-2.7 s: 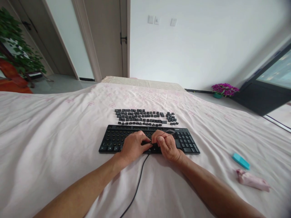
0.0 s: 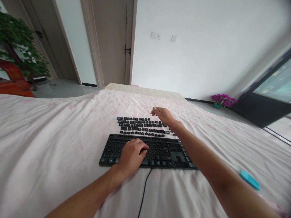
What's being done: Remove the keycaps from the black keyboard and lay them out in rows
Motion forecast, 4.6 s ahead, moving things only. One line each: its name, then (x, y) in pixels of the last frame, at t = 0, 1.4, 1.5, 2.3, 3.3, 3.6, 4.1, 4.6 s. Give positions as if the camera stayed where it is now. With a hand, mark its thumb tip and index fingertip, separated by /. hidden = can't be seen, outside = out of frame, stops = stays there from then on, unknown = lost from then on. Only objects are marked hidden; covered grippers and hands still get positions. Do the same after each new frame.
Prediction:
metal wire keycap puller: hidden (171, 150) (171, 151) (167, 157) (159, 143) (159, 141) hidden hidden
black keycap: hidden hidden hidden hidden (152, 141) (152, 141) (154, 117) (153, 119)
left hand: (145, 151)/(149, 150) (157, 158)/(157, 159) (158, 160)/(158, 159) (157, 158)/(154, 157) (153, 147)/(151, 138) (151, 146)/(149, 138) (150, 149)/(153, 142) (150, 149)/(154, 145)
right hand: (154, 108)/(152, 115) (163, 150)/(158, 161) (166, 145)/(158, 158) (164, 152)/(163, 166) (157, 144)/(158, 147) (157, 144)/(156, 145) (156, 117)/(156, 117) (155, 119)/(154, 118)

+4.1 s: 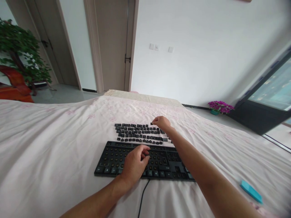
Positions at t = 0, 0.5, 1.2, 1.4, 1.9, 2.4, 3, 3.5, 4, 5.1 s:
metal wire keycap puller: hidden hidden (171, 122) (178, 142) (175, 155) (171, 158) (179, 178) (178, 149) (168, 141) hidden
black keycap: hidden hidden hidden hidden hidden hidden hidden hidden (152, 148) (158, 126)
left hand: (147, 157)/(150, 150) (147, 157)/(151, 153) (150, 160)/(154, 158) (157, 169)/(158, 162) (162, 176)/(163, 163) (165, 172)/(164, 166) (169, 169)/(162, 169) (163, 166)/(162, 154) (157, 153)/(157, 147) (135, 153)/(138, 153)
right hand: (154, 124)/(154, 124) (153, 125)/(152, 125) (168, 115)/(162, 123) (173, 131)/(167, 134) (168, 151)/(167, 157) (163, 155)/(162, 161) (164, 168)/(165, 175) (173, 150)/(166, 149) (169, 146)/(167, 146) (161, 126)/(159, 124)

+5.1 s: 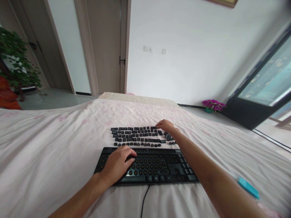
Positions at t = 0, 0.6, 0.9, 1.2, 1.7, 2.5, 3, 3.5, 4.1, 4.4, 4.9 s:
left hand: (133, 158)/(136, 158) (121, 148)/(124, 145) (103, 147)/(105, 142) (103, 148)/(104, 143) (101, 147)/(105, 142) (103, 149)/(108, 144) (103, 148)/(108, 144) (103, 148)/(109, 145) stops
right hand: (159, 127)/(157, 126) (165, 159)/(164, 156) (160, 168)/(165, 164) (162, 163)/(165, 161) (186, 146)/(188, 151) stops

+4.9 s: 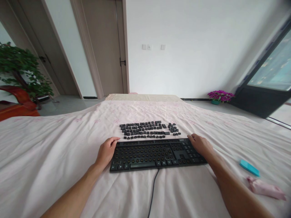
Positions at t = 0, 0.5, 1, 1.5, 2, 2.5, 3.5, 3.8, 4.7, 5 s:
metal wire keycap puller: hidden hidden hidden (163, 138) (122, 153) (114, 155) (119, 159) (123, 165) (146, 155) (146, 157)
black keycap: (114, 167) (114, 167) (114, 167) (114, 167) (114, 167) hidden hidden hidden (116, 124) (120, 120)
left hand: (116, 141)/(120, 139) (116, 141)/(120, 139) (115, 141)/(119, 139) (114, 145)/(118, 141) (113, 162)/(116, 157) (114, 172)/(116, 160) (116, 168)/(115, 165) (117, 166)/(113, 167) (116, 124)/(116, 123) (120, 120)/(121, 119)
right hand: (188, 136)/(191, 140) (188, 135)/(191, 140) (192, 133)/(193, 137) (155, 133)/(153, 135) (115, 151)/(119, 155) (103, 158)/(107, 162) (104, 163)/(108, 169) (108, 165)/(112, 170) (137, 152)/(139, 157) (137, 155)/(139, 160)

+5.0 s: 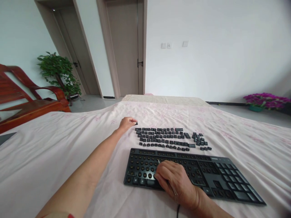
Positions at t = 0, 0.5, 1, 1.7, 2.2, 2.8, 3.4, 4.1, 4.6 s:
metal wire keycap puller: (168, 179) (169, 180) (171, 176) (155, 174) (144, 171) (146, 186) (148, 195) (164, 182) (169, 182)
black keycap: (136, 181) (136, 181) (136, 181) (136, 181) hidden hidden hidden (135, 148) (142, 122)
left hand: (136, 123)/(137, 122) (138, 126)/(139, 125) (137, 123)/(137, 123) (133, 175)/(135, 167) (136, 189)/(137, 178) (137, 182)/(134, 181) (137, 186)/(135, 179) (135, 149)/(137, 146) (142, 122)/(143, 122)
right hand: (157, 174)/(160, 181) (157, 174)/(160, 181) (164, 167)/(162, 173) (142, 170)/(142, 183) (131, 170)/(134, 184) (129, 181)/(132, 189) (131, 190)/(133, 197) (151, 169)/(157, 177) (160, 173)/(165, 180)

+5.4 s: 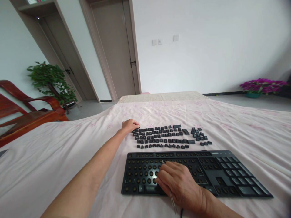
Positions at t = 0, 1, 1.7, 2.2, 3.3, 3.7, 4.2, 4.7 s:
metal wire keycap puller: (170, 191) (174, 183) (163, 180) (151, 179) (148, 210) (137, 215) (137, 213) (179, 180)
black keycap: (142, 189) (142, 189) (142, 189) hidden hidden hidden hidden (141, 150)
left hand: (139, 126)/(139, 127) (139, 124)/(137, 127) (139, 182)/(140, 172) (142, 204)/(142, 183) (140, 192)/(140, 190) (137, 181)/(140, 177) (142, 177)/(143, 177) (139, 150)/(141, 148)
right hand: (157, 178)/(164, 185) (161, 174)/(164, 183) (148, 173)/(150, 189) (135, 177)/(140, 195) (133, 206)/(138, 212) (123, 203)/(136, 206) (128, 196)/(138, 201) (163, 170)/(170, 178)

